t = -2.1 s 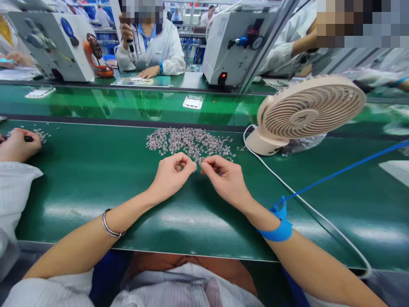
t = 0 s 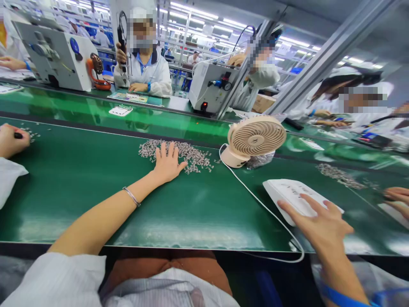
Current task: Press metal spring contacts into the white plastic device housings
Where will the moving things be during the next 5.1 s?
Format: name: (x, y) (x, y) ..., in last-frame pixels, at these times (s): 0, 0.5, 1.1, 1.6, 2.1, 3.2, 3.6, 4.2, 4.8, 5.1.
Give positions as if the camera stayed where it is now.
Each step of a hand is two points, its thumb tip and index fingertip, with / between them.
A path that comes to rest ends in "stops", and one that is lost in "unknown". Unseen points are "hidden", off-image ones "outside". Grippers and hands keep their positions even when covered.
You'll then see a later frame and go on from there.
white plastic device housing: (294, 200) (194, 202) (196, 206) (198, 205) (191, 182) (183, 183) stops
left hand: (186, 162)/(177, 147) (180, 166)/(177, 152) (191, 195)/(186, 189) (188, 197)/(207, 190) (191, 191)/(185, 175) (195, 202)/(193, 187) (195, 201)/(195, 187) (197, 198)/(194, 186) (197, 198)/(196, 184) (195, 198)/(193, 186)
right hand: (284, 196)/(298, 194) (220, 183)/(218, 170) (224, 164)/(221, 166) (226, 171)/(222, 173) (217, 168)/(214, 168) (196, 175)/(194, 178) (197, 175)/(195, 179) (201, 179)/(195, 178) (200, 178)/(196, 178) (201, 172)/(202, 170)

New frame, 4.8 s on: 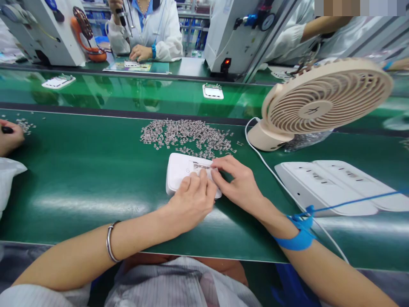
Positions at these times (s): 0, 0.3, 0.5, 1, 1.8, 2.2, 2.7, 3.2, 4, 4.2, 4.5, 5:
white plastic device housing: (192, 176) (193, 176) (161, 180) (103, 166) (103, 166) (103, 166) (103, 166) (103, 166) (103, 166) (103, 166) hidden hidden
white plastic device housing: (316, 189) (316, 189) (316, 189) (311, 195) (205, 189) (191, 183) (179, 175) (181, 179) stops
left hand: (210, 195)/(209, 178) (207, 195)/(205, 180) (176, 185)/(176, 181) (171, 166)/(172, 155) (210, 215)/(196, 193) (198, 191)/(199, 178) (188, 208)/(194, 183) (197, 199)/(199, 185) (200, 200)/(200, 183) stops
right hand: (215, 170)/(209, 170) (217, 163)/(217, 159) (268, 163)/(286, 149) (308, 198)/(333, 192) (239, 145)/(238, 147) (246, 146)/(243, 144) (226, 153)/(226, 157) (211, 168)/(206, 173) (203, 170)/(198, 176) (203, 171)/(199, 176) (208, 175)/(196, 176) (206, 178)/(195, 178)

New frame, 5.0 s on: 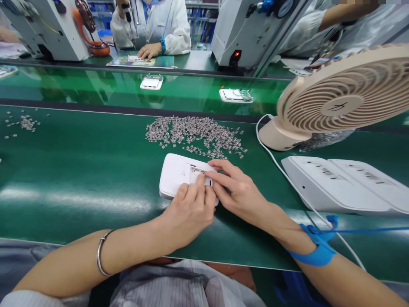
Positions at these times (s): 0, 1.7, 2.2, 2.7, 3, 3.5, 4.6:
white plastic device housing: (188, 179) (107, 164) (107, 164) (107, 164) (107, 164) (107, 164) hidden
white plastic device housing: (327, 185) (313, 185) (241, 196) (221, 185) (199, 193) (193, 181) (191, 184)
left hand: (210, 201)/(208, 185) (183, 176)/(186, 159) (210, 206)/(211, 194) (214, 215)/(206, 201) (223, 238)/(228, 207) (212, 205)/(204, 187) (215, 206)/(212, 182)
right hand: (216, 179)/(204, 179) (302, 182)/(320, 176) (236, 186)/(232, 167) (238, 155)/(240, 158) (241, 153)/(239, 156) (231, 163)/(226, 165) (214, 173)/(210, 179)

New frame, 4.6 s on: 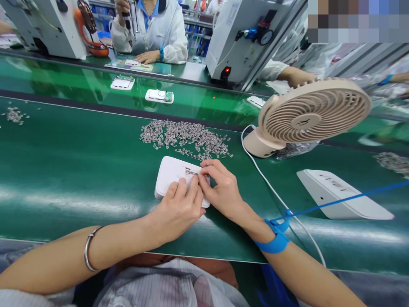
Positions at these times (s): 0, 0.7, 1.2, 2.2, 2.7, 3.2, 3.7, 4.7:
white plastic device housing: (182, 182) (180, 181) (179, 182) (103, 146) (102, 143) (102, 143) (102, 143) hidden
white plastic device housing: (340, 195) (340, 195) (340, 195) (328, 191) (322, 189) (245, 179) (217, 188) (214, 189)
left hand: (203, 204)/(201, 182) (203, 205)/(201, 184) (203, 205)/(195, 183) (148, 164)/(154, 148) (159, 167)/(165, 155) (188, 184)/(199, 164) (196, 202)/(206, 181) (196, 205)/(206, 192)
right hand: (203, 174)/(199, 179) (205, 183)/(196, 179) (207, 171)/(202, 170) unknown

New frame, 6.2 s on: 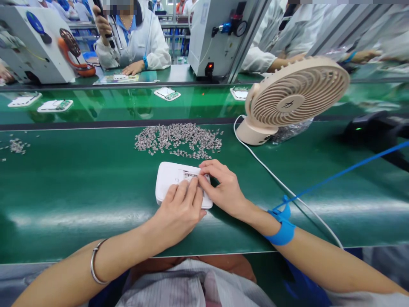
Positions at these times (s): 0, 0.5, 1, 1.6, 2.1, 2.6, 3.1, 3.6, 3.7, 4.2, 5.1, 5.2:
white plastic device housing: (183, 185) (183, 184) (182, 184) (89, 187) (72, 174) (72, 174) (72, 174) hidden hidden hidden hidden hidden
left hand: (203, 206)/(200, 186) (203, 205)/(200, 186) (203, 204)/(200, 185) (132, 163)/(122, 163) (183, 198)/(187, 177) (181, 197)/(186, 176) stops
right hand: (203, 174)/(200, 178) (207, 180)/(196, 180) (203, 176)/(201, 173) (207, 162)/(206, 164) (214, 153)/(214, 154) (209, 158)/(208, 156) stops

